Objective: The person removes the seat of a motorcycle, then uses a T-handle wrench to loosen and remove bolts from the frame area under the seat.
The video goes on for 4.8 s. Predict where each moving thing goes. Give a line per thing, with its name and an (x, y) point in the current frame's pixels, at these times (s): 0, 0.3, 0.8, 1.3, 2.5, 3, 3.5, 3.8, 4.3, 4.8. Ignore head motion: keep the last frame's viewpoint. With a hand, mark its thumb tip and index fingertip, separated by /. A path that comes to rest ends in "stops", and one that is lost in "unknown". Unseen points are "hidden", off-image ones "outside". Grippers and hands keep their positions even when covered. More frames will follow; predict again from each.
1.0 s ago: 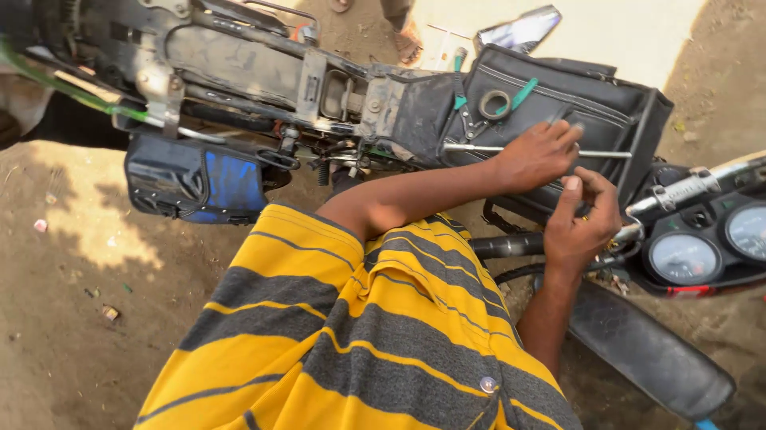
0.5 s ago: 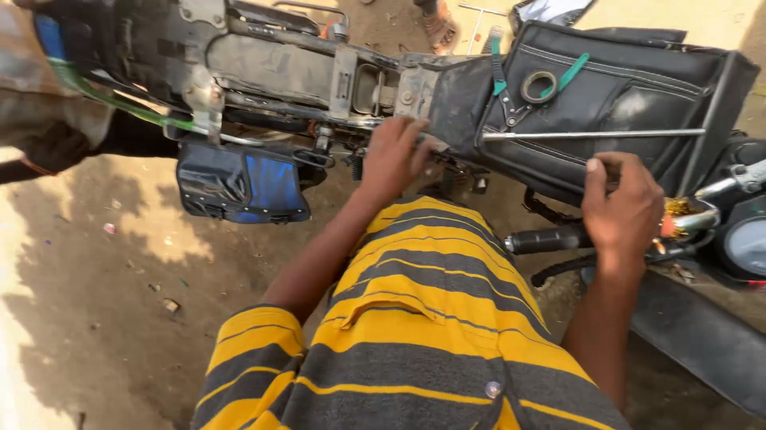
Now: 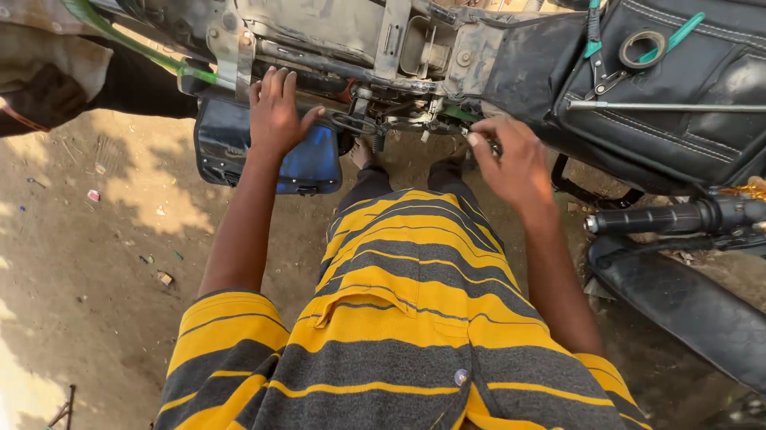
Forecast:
black motorcycle: (467, 62) (467, 62) (466, 65) (473, 63) (466, 77) (467, 80) (467, 78) (467, 75) (468, 80) (468, 72)
left hand: (322, 111)/(294, 74) (312, 109)/(291, 64) (307, 87)/(288, 71) (312, 83)/(293, 77) outside outside outside outside outside outside
right hand: (474, 139)/(480, 129) (324, 120)/(339, 90) (320, 110)/(341, 79) (326, 109)/(346, 79) outside outside outside outside outside outside

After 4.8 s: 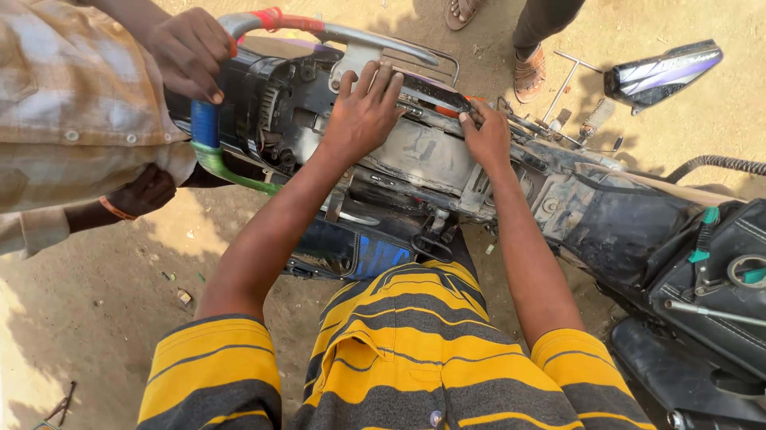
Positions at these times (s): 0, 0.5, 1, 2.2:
black motorcycle: (549, 205) (523, 227) (530, 242) (417, 305)
left hand: (399, 111)/(393, 72) (224, 143)/(178, 124) (240, 104)/(193, 81) (227, 273)/(217, 260)
right hand: (462, 117)/(473, 100) (450, 141)/(467, 119) (450, 308)/(470, 301) (278, 197)/(294, 172)

